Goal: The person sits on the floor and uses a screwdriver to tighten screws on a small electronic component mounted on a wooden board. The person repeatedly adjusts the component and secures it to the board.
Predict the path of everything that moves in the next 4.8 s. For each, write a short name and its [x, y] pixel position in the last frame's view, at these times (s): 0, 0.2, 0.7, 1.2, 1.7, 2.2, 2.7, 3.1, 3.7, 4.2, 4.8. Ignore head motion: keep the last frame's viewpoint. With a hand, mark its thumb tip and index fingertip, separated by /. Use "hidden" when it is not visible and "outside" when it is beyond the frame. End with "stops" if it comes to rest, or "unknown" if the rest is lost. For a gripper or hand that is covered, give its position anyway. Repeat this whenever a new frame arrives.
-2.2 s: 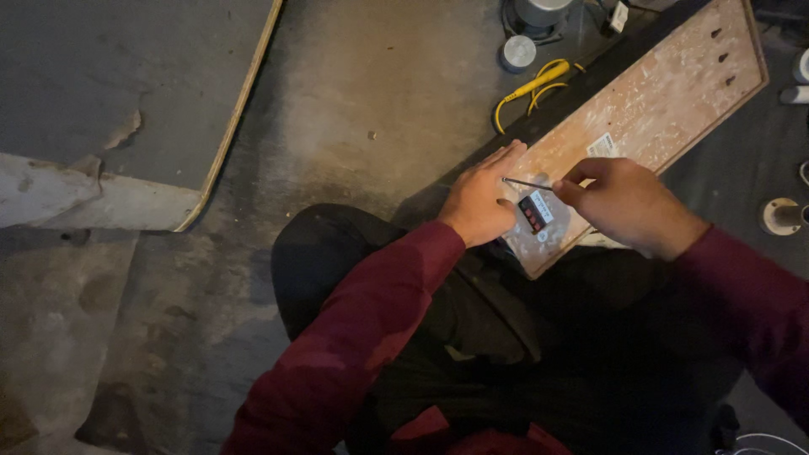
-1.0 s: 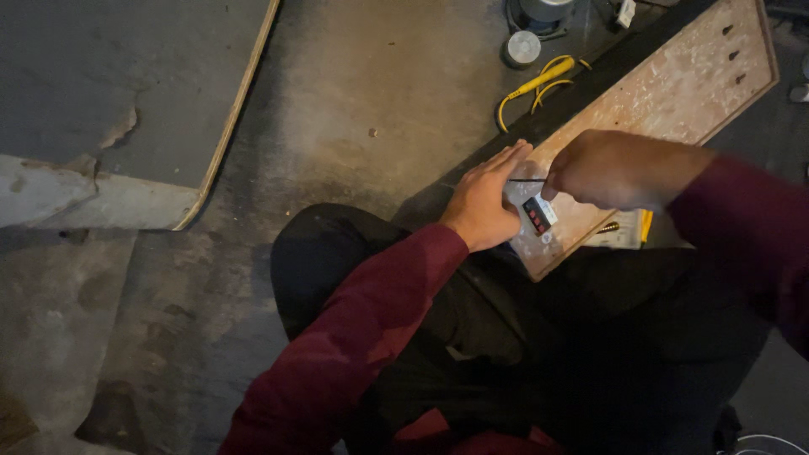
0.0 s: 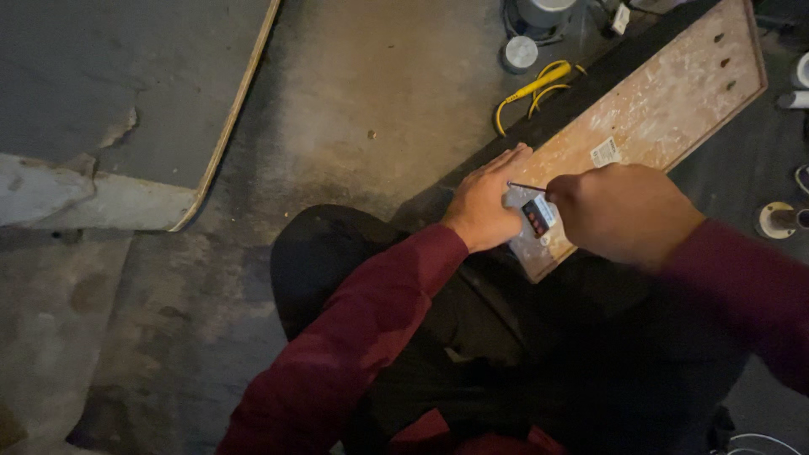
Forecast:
black-handled screwdriver: [541, 190] [544, 188] [541, 188] [524, 186] [555, 190] [546, 187] [540, 188] [529, 185] [555, 180] [501, 148] [496, 137]
long wooden speaker board with terminal block: [631, 135] [633, 131] [635, 132] [639, 131] [635, 132] [635, 131] [637, 132] [637, 130] [644, 127] [638, 118] [629, 120]
left hand: [511, 206]/[527, 145] [512, 205]/[527, 145] [519, 211]/[528, 146] [522, 210]/[528, 143] [509, 205]/[524, 145] [510, 203]/[525, 143] [513, 204]/[523, 144] [518, 194]/[533, 149] [494, 183]/[525, 145] [493, 158]/[496, 139] [490, 141]/[482, 133]
right hand: [563, 207]/[560, 194] [552, 184]/[555, 187] [555, 189]/[570, 201] [554, 208]/[561, 199] [566, 203]/[550, 180] [556, 192]/[569, 197] [568, 207]/[570, 197] [557, 205]/[550, 182] [556, 175]/[562, 165] [505, 146]/[510, 131] [491, 136]/[501, 104]

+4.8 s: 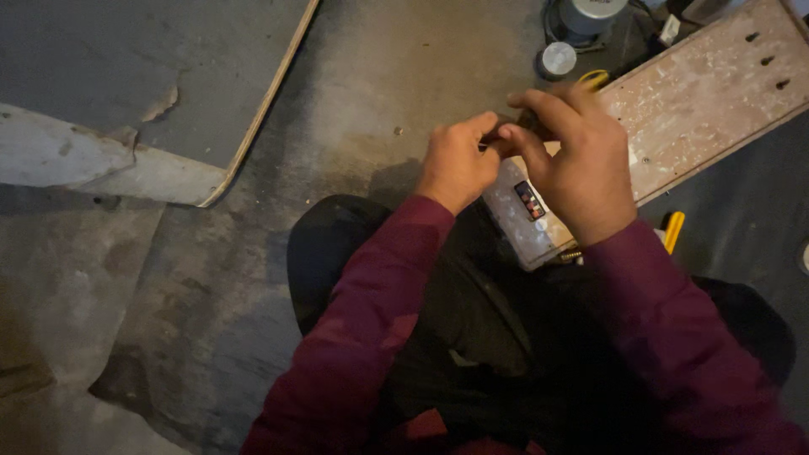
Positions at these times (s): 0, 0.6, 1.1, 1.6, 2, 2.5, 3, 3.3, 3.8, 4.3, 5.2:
black-handled screwdriver: [511, 134] [511, 120] [515, 126] [521, 131] [520, 135] [544, 151] [536, 163] [542, 171] [536, 167] [538, 167] [523, 171]
left hand: [508, 140]/[502, 132] [504, 127]/[509, 107] [503, 143]/[511, 124] [517, 146]/[518, 132] [519, 150]/[513, 143] [495, 156]/[505, 119] [516, 200]/[523, 140] [516, 203]/[530, 136] [511, 203]/[529, 136] [518, 202]/[531, 136] [509, 202]/[532, 138]
right hand: [507, 133]/[518, 101] [508, 116]/[524, 66] [524, 121]/[537, 94] [519, 133]/[537, 112] [524, 136]/[535, 118] [546, 140]/[559, 130] [547, 163]/[557, 174] [554, 178]/[551, 188] [573, 187]/[576, 181] [555, 178]/[568, 183] [545, 180]/[568, 182]

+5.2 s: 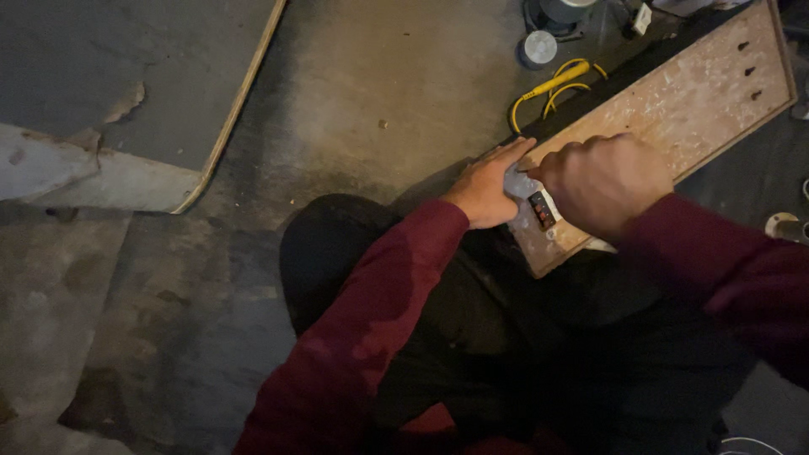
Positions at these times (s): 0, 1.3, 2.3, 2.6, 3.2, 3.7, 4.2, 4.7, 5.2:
black-handled screwdriver: [530, 171] [529, 168] [528, 164] [519, 163] [542, 164] [541, 166] [544, 162] stops
left hand: [510, 201]/[531, 135] [512, 196]/[533, 135] [518, 196]/[532, 129] [521, 196]/[532, 132] [513, 174]/[537, 155] [524, 193]/[527, 139] stops
right hand: [553, 180]/[575, 181] [551, 176]/[551, 162] [558, 165]/[569, 170] [549, 178]/[553, 180] [561, 171]/[588, 147] [551, 160]/[595, 171] [560, 178]/[583, 171] [577, 177]/[576, 165] [575, 165]/[573, 147]

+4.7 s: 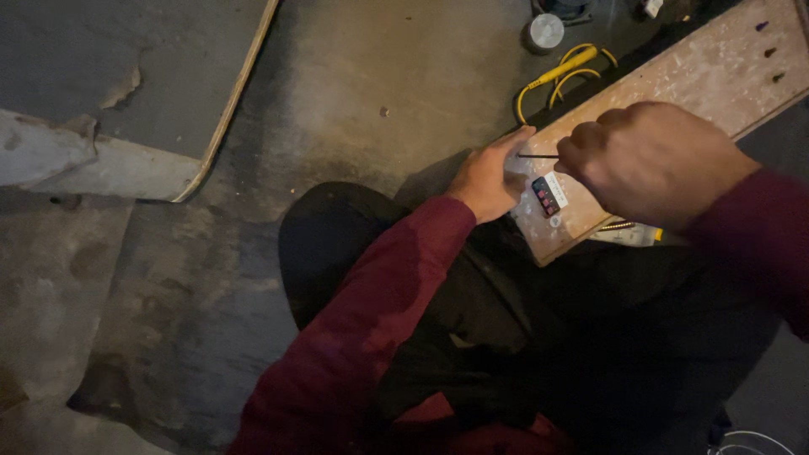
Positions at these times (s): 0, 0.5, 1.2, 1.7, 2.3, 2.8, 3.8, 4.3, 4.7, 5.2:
black-handled screwdriver: [550, 157] [546, 154] [537, 154] [545, 155] [530, 156] [539, 159] [577, 152] [581, 145] [577, 147] [584, 143]
left hand: [522, 182]/[530, 127] [521, 180]/[528, 129] [515, 180]/[525, 128] [515, 182]/[527, 129] [516, 179]/[527, 128] [520, 167]/[534, 152] [514, 175]/[540, 155] [501, 183]/[544, 134] [513, 173]/[548, 130] [501, 178]/[529, 140]
right hand: [576, 169]/[576, 156] [575, 156]/[572, 138] [553, 151]/[585, 156] [564, 161]/[579, 159] [568, 173]/[573, 168] [537, 150]/[552, 117] [579, 148]/[595, 138] [582, 135]/[599, 130] [583, 136]/[594, 130] [589, 128]/[618, 122]

